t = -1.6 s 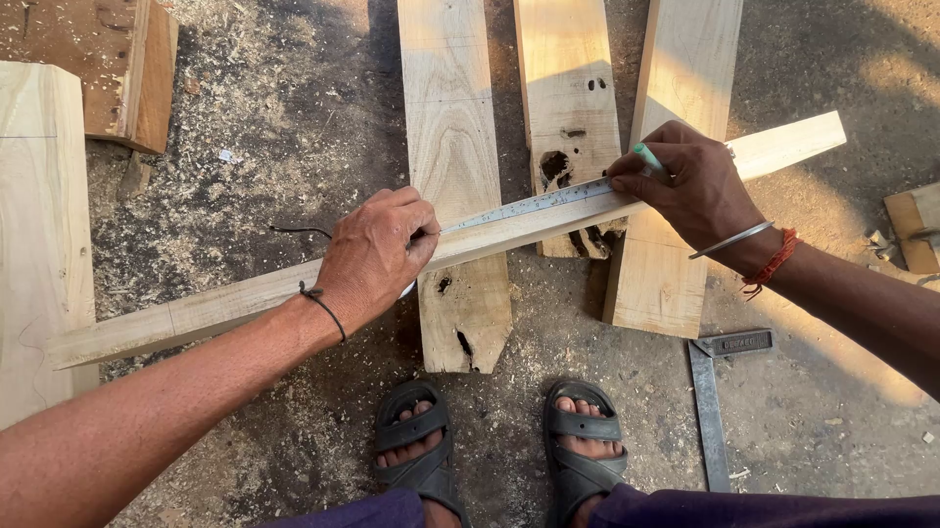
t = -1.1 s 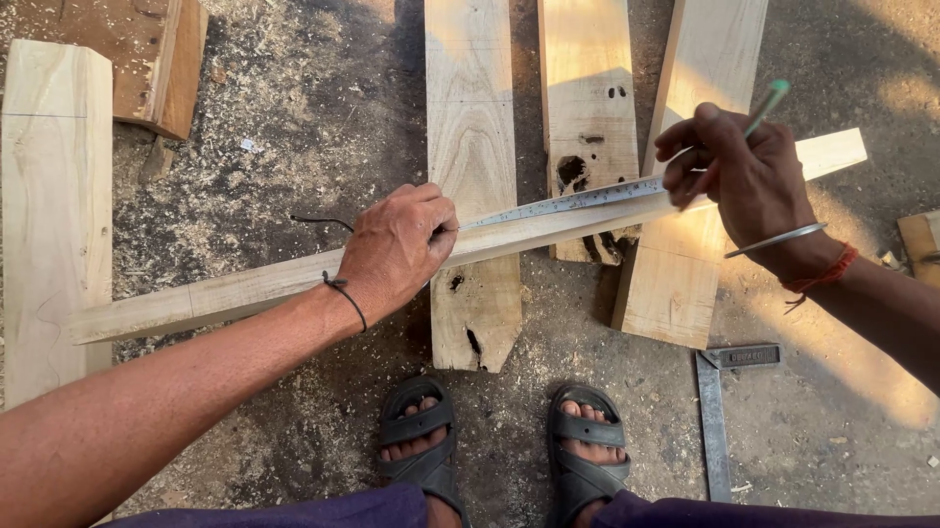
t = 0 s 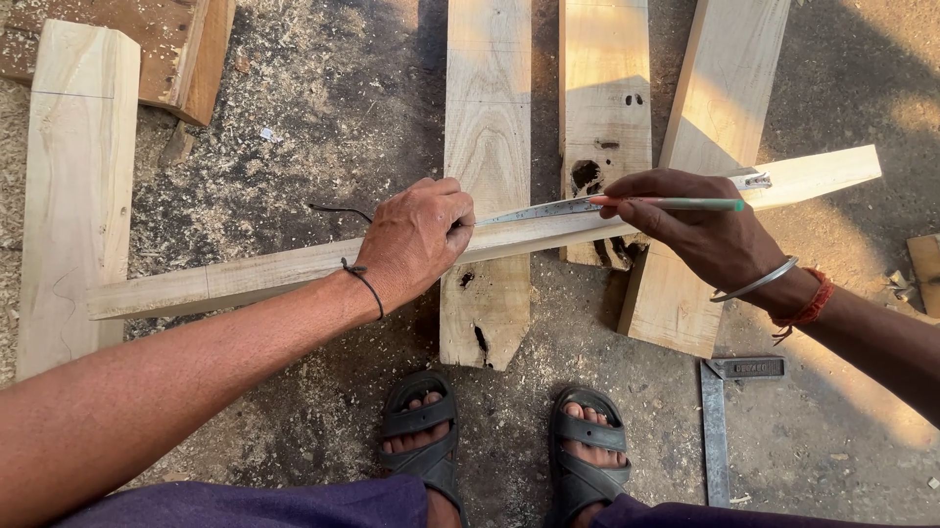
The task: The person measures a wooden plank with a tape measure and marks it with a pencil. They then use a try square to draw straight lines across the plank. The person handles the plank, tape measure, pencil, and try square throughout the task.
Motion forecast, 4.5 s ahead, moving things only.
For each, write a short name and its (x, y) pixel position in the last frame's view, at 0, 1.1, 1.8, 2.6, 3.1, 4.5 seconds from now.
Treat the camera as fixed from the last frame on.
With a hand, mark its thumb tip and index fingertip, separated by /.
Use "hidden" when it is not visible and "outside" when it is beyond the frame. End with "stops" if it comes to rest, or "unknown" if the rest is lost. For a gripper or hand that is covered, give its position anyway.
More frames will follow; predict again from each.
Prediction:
long pale wooden plank: (496, 239) (496, 239) (496, 239) (496, 239) (514, 234) (566, 221)
white and blue tape measure: (485, 220) (486, 222) (486, 223) (468, 221) (420, 228) (356, 266)
green and orange pencil: (665, 202) (631, 212) (631, 211) (673, 172) (648, 207) (664, 147)
left hand: (465, 224)/(454, 238) (467, 225)/(457, 239) (468, 224)/(457, 236) (452, 222)/(443, 231) (402, 233)/(395, 238) (399, 226)/(390, 229)
right hand: (627, 212)/(611, 200) (601, 212)/(582, 213) (602, 216)/(581, 215) (661, 185)/(663, 168) (644, 229)/(640, 185) (636, 181)/(631, 185)

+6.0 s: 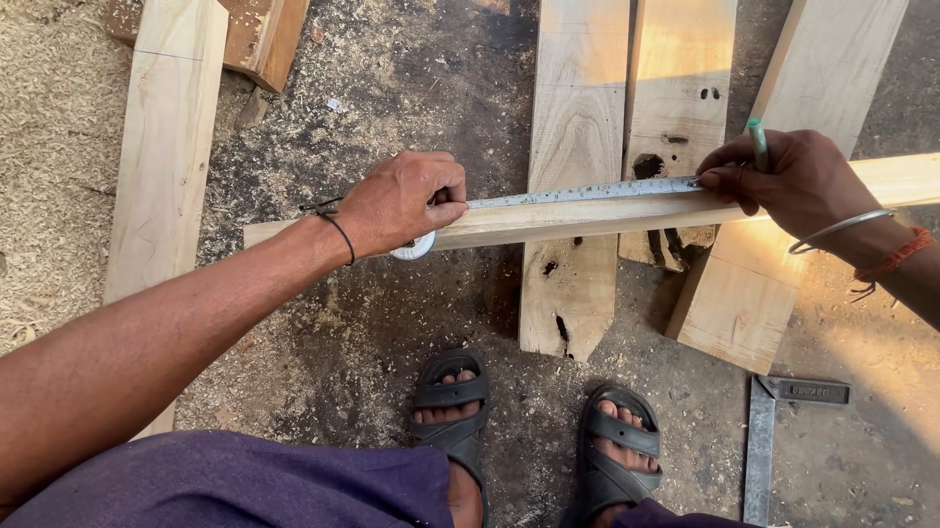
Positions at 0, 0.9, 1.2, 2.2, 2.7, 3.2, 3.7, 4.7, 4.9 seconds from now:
green and orange pencil: (759, 150) (794, 143) (733, 159) (643, 197) (642, 196) (644, 193) (672, 177) (651, 193) (629, 202)
right hand: (716, 173)/(707, 180) (751, 132)/(729, 155) (719, 115)/(666, 188) (594, 202)/(589, 200) (595, 201)/(589, 202) (599, 200)/(590, 203) (634, 164)/(601, 180) (611, 201)/(599, 194) (593, 208)/(573, 198)

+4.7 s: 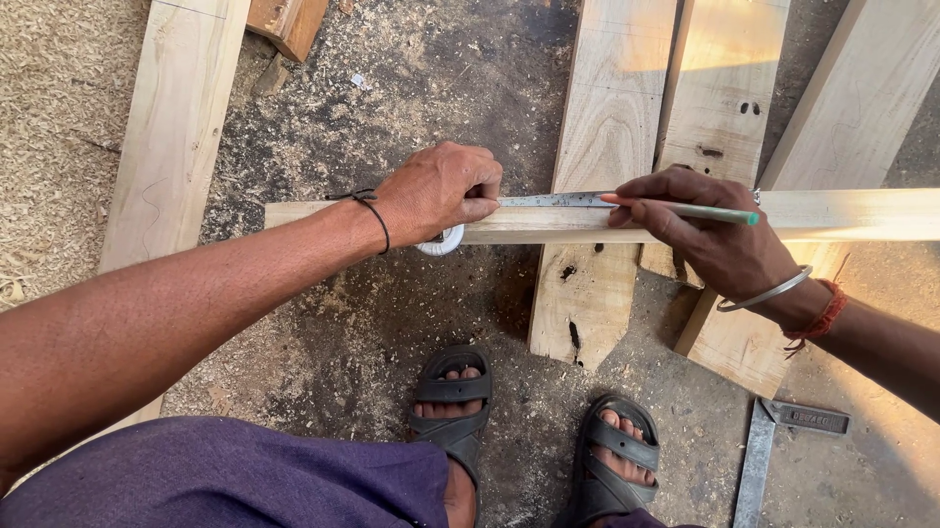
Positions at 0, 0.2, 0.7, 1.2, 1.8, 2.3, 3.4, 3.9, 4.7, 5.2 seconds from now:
long pale wooden plank: (595, 226) (595, 226) (595, 226) (595, 226) (595, 226) (595, 226) (595, 226) (676, 217) (737, 229) (691, 221)
white and blue tape measure: (441, 239) (442, 239) (446, 239) (447, 239) (449, 242) (450, 241) (420, 185) (401, 175) (384, 167) (384, 170)
green and orange pencil: (680, 208) (658, 215) (636, 216) (599, 219) (593, 212) (592, 211) (653, 199) (716, 204) (756, 157) (729, 150)
left hand: (488, 204)/(474, 210) (488, 203)/(476, 208) (493, 202)/(480, 207) (495, 204)/(481, 207) (499, 208)/(483, 208) (498, 207)/(483, 207) (454, 134)/(445, 145) (441, 133)/(435, 139) (453, 150)/(436, 155) (458, 152)/(441, 151)
right hand: (640, 212)/(624, 203) (622, 218)/(598, 204) (605, 221)/(584, 208) (570, 227)/(552, 211) (564, 217)/(545, 210) (564, 216)/(546, 208) (641, 209)/(637, 179) (704, 224)/(715, 196) (714, 183)/(704, 185) (691, 176)/(689, 184)

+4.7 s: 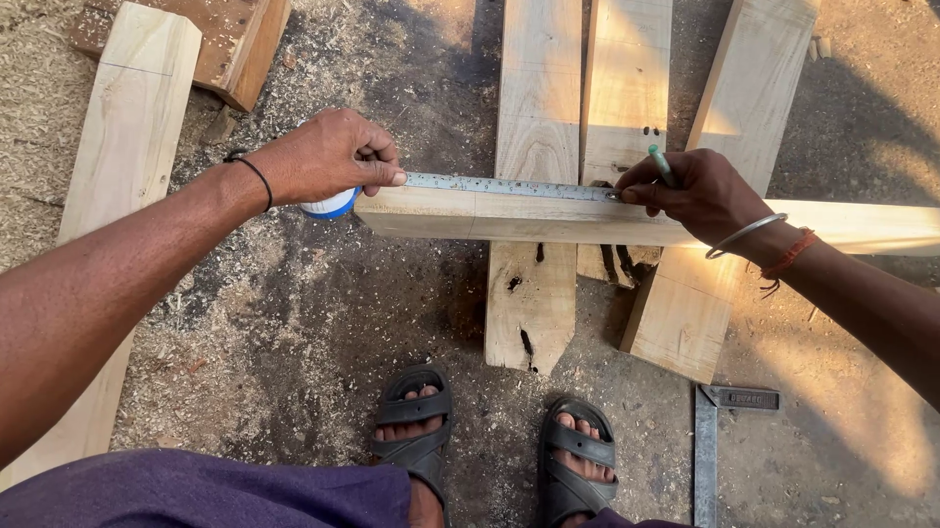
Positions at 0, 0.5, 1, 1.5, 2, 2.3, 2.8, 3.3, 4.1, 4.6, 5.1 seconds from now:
long pale wooden plank: (639, 221) (601, 218) (601, 218) (601, 218) (601, 218) (601, 218) (601, 218) (601, 218) (601, 218) (601, 218) (660, 220)
white and blue tape measure: (332, 199) (332, 203) (345, 206) (369, 219) (451, 191) (456, 190) (451, 191) (448, 192) (455, 194) (453, 190) (392, 219)
green and orange pencil: (662, 167) (641, 164) (648, 165) (648, 167) (644, 166) (644, 166) (638, 170) (633, 172) (641, 169) (679, 160) (669, 221)
left hand: (397, 180)/(382, 186) (401, 181)/(387, 183) (412, 184)/(398, 177) (420, 188)/(405, 187) (444, 194)/(433, 194) (447, 191)/(433, 194) (442, 197)/(425, 202) (438, 198)/(423, 203) (446, 198)/(430, 200) (442, 198)/(431, 194) (434, 179)/(425, 183)
right hand: (632, 192)/(625, 195) (613, 189)/(613, 196) (621, 191)/(618, 192) (618, 191)/(617, 191) (614, 190)/(615, 192) (614, 191)/(616, 193) (609, 191)/(609, 197) (607, 191)/(605, 194) (613, 194)/(612, 193) (643, 184)/(634, 167) (658, 234)/(666, 206)

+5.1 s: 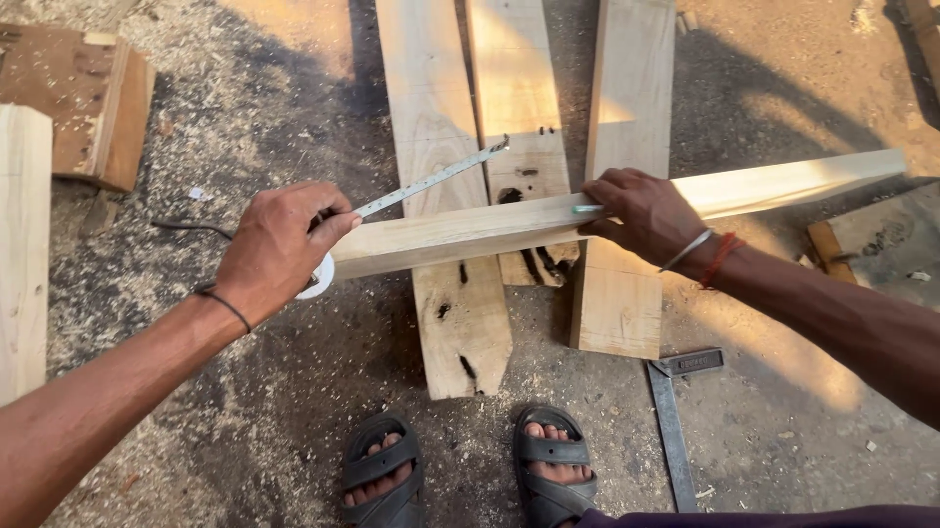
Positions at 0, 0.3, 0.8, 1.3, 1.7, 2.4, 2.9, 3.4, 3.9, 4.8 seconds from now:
long pale wooden plank: (576, 219) (494, 229) (402, 223) (357, 208) (373, 210) stops
white and blue tape measure: (314, 273) (302, 278) (234, 257) (239, 238) (333, 238) (338, 224) (336, 227) (391, 184) stops
green and orange pencil: (590, 210) (505, 223) (348, 215) (646, 126) (577, 110) (599, 132) (609, 131) stops
left hand: (349, 222)/(342, 228) (342, 221)/(337, 213) (257, 191)/(247, 197) (265, 177)/(254, 178) (380, 190)/(369, 192) (387, 183)/(374, 188) (377, 189)/(364, 193) (382, 190)/(370, 193) stops
right hand: (583, 224)/(584, 196) (505, 238)/(516, 213) (369, 238)/(360, 209) (623, 138)/(631, 135) (562, 142)/(554, 136) (589, 154)/(588, 155) (596, 156)/(596, 162) stops

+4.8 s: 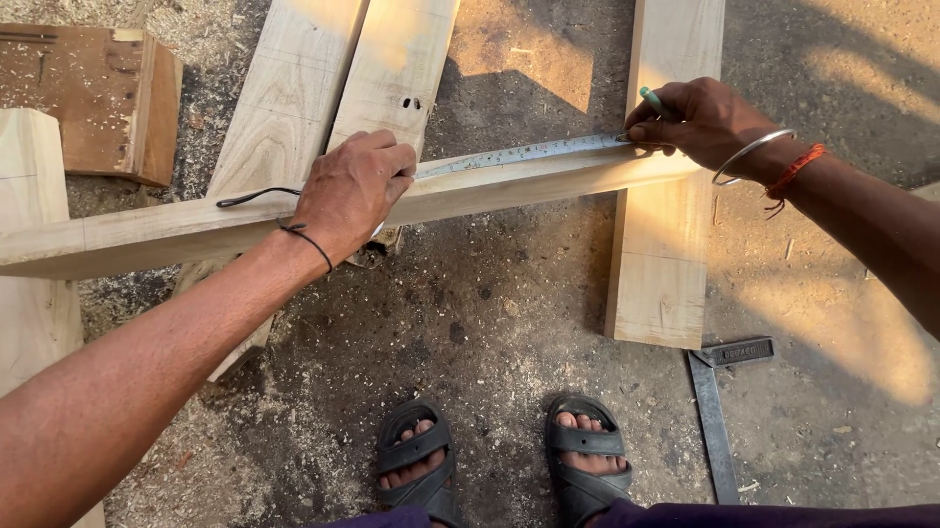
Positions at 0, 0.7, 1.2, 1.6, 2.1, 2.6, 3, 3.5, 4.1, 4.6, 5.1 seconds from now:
green and orange pencil: (655, 104) (659, 104) (660, 105) (666, 102) (683, 111) (644, 106) (581, 148) (580, 147) (577, 147) (578, 146) (588, 134)
right hand: (639, 133)/(636, 138) (643, 135)/(640, 140) (643, 134)/(638, 138) (645, 134)/(638, 136) (656, 109)/(646, 117) (649, 59)/(594, 129) (545, 152)/(534, 151) (544, 151)/(536, 152) (544, 151)/(536, 151) (543, 154)/(534, 152) (557, 139)/(546, 147)

